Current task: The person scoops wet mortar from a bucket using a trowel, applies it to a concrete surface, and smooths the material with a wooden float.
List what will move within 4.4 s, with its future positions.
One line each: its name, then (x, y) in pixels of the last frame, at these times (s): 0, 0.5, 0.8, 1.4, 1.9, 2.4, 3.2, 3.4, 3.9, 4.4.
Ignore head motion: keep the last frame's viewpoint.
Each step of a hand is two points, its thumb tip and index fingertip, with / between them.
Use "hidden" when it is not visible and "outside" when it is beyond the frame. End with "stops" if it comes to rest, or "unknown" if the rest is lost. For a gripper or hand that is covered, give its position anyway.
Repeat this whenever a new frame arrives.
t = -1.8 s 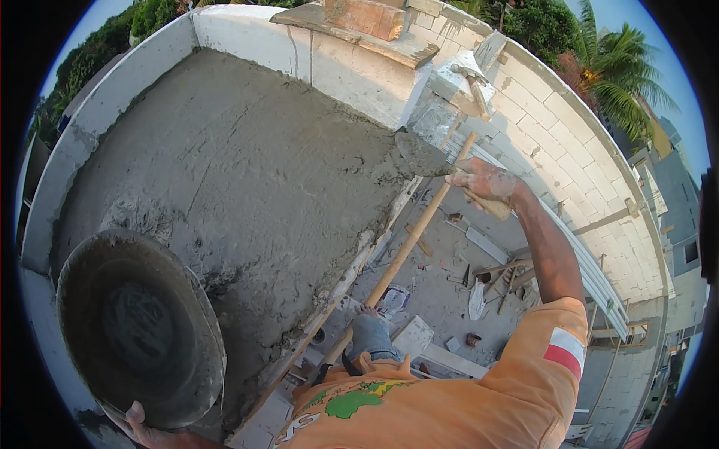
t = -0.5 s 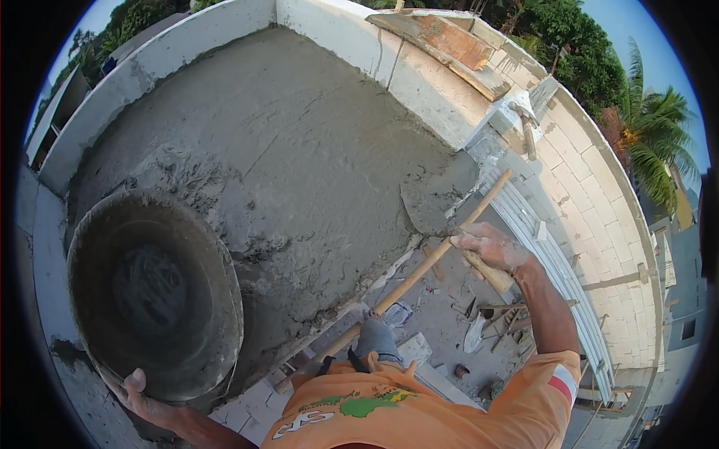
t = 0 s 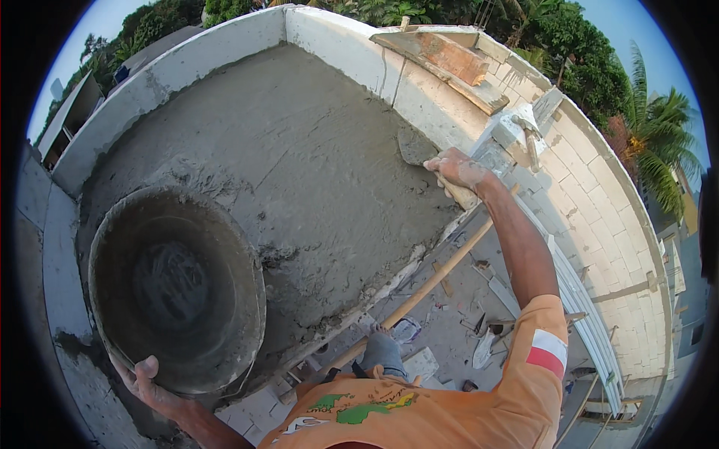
black mortar bucket: (176, 290) (182, 290) (178, 301) (170, 335) (160, 308) (172, 303) (170, 308) (170, 308) (155, 324) (149, 327)
metal trowel with wooden handle: (431, 165) (469, 201) (463, 201) (414, 141) (437, 190) (212, 234) (220, 303) (197, 230) (160, 257) (139, 249)
left hand: (149, 363)/(116, 332) (155, 372)/(124, 332) (154, 381)/(122, 342) (161, 414)/(129, 388) (158, 378)/(119, 347) (184, 360)/(137, 332) (180, 376)/(136, 348) (184, 372)/(137, 344) (174, 379)/(133, 357) (167, 384)/(129, 363)
right hand: (425, 164)/(438, 178) (468, 201)/(475, 215) (464, 204)/(474, 212) (410, 138)/(420, 148) (441, 205)/(448, 198) (264, 245)/(224, 220) (257, 303)/(239, 290) (243, 239)/(208, 215) (207, 257)/(166, 244) (172, 236)/(156, 225)

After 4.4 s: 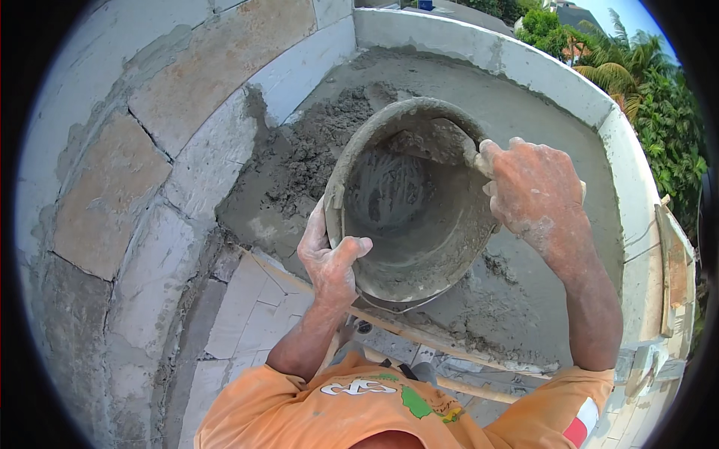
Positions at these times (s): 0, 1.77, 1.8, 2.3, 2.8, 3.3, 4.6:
black mortar bucket: (409, 199) (242, 363) (243, 366) (254, 378) (267, 383) (282, 401) (299, 401)
metal trowel with wooden handle: (472, 157) (358, 206) (360, 206) (371, 178) (398, 168) (396, 161) (373, 150)
left hand: (363, 242)/(338, 187) (216, 381)/(207, 358) (218, 382)/(210, 359) (235, 388)/(226, 373) (254, 401)/(252, 397) (269, 418)/(268, 414) (287, 416)/(280, 410)
right hand: (508, 186)/(505, 166) (377, 223)/(381, 195) (379, 221)/(383, 194) (383, 190)/(393, 173) (406, 178)/(413, 166) (403, 175)/(411, 159) (380, 162)/(385, 143)

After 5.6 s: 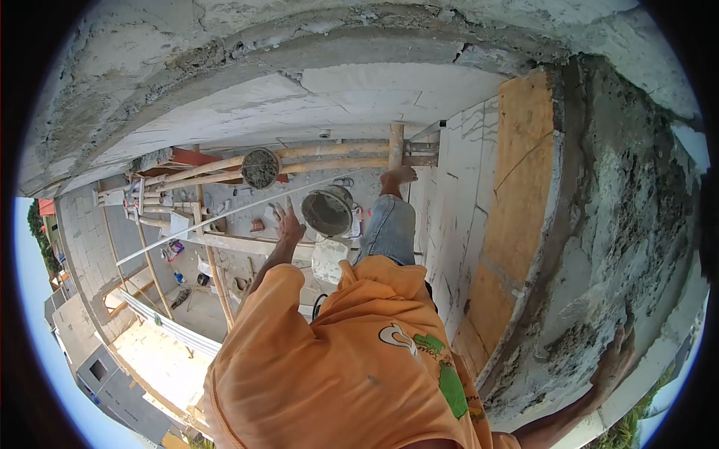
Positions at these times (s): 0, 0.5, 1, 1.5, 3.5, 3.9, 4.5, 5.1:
metal trowel with wooden handle: (621, 318) (622, 312) (631, 342) (659, 286) (656, 287) (665, 269) (669, 242) (683, 230)
left hand: (304, 230)/(286, 196) (286, 137)/(269, 106) unknown
right hand: (623, 326)/(627, 319) (615, 322)/(619, 320) (618, 351)/(631, 351) (642, 303)/(657, 294) (648, 299)/(654, 306) (657, 278)/(661, 282) (668, 258)/(671, 264) (672, 245)/(677, 251)

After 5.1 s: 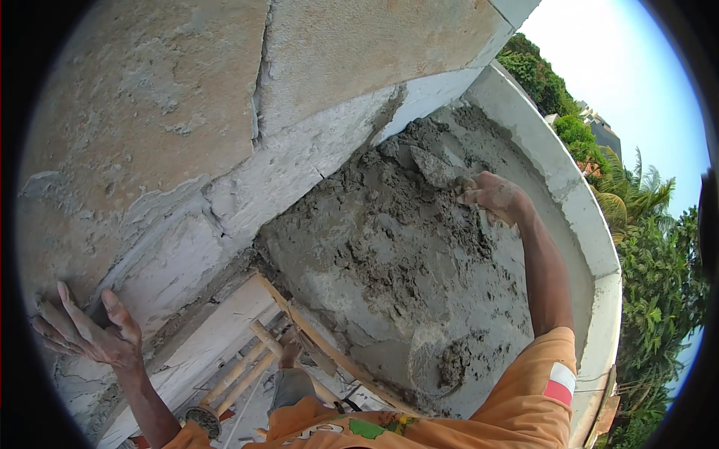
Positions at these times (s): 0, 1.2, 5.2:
metal trowel with wooden handle: (458, 181) (460, 177) (536, 227)
right hand: (461, 204)/(473, 196) (463, 193)/(476, 190) (534, 245)/(547, 250)

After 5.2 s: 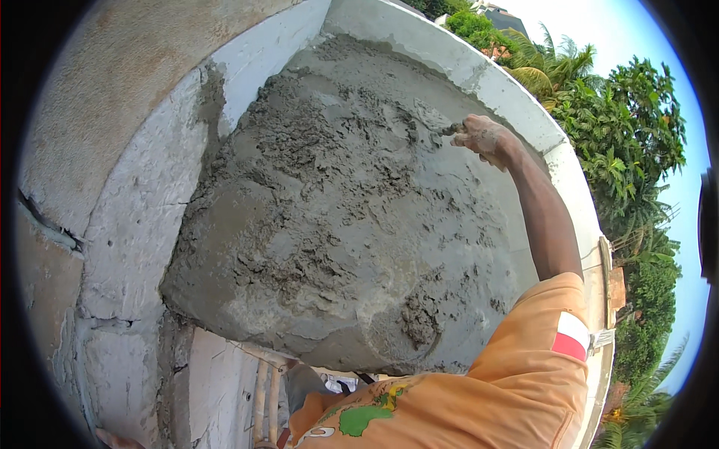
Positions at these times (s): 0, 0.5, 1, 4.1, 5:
metal trowel with wooden handle: (452, 129) (492, 213) (518, 216) (561, 336) (561, 336)
wooden float: (613, 285) (613, 285) (613, 285) (616, 291) (629, 267)
right hand: (458, 150)/(476, 149) (494, 229)/(503, 222) (519, 233)/(527, 230) (626, 296)/(633, 295) (632, 256)/(636, 259)

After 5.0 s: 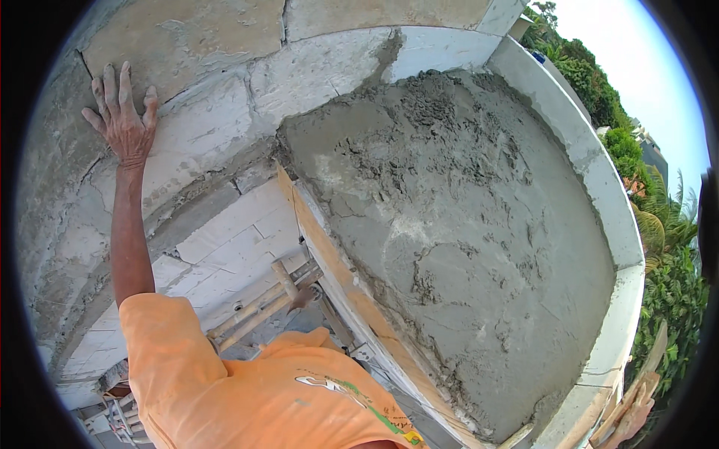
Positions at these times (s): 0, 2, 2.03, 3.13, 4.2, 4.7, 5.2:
wooden float: (636, 393) (392, 133) (396, 134) (457, 194) (489, 245) (415, 152) (477, 123)
left hand: (155, 85)/(128, 62) (151, 93)/(130, 69) (151, 93)/(130, 69) (161, 92)/(140, 66) (157, 95)/(135, 70) (151, 98)/(129, 74) (145, 104)/(122, 84)
right hand: (644, 381)/(645, 392) (393, 144)/(408, 114) (400, 143)/(414, 113) (457, 205)/(480, 178) (490, 261)/(515, 234) (422, 175)/(434, 144) (480, 116)/(495, 102)

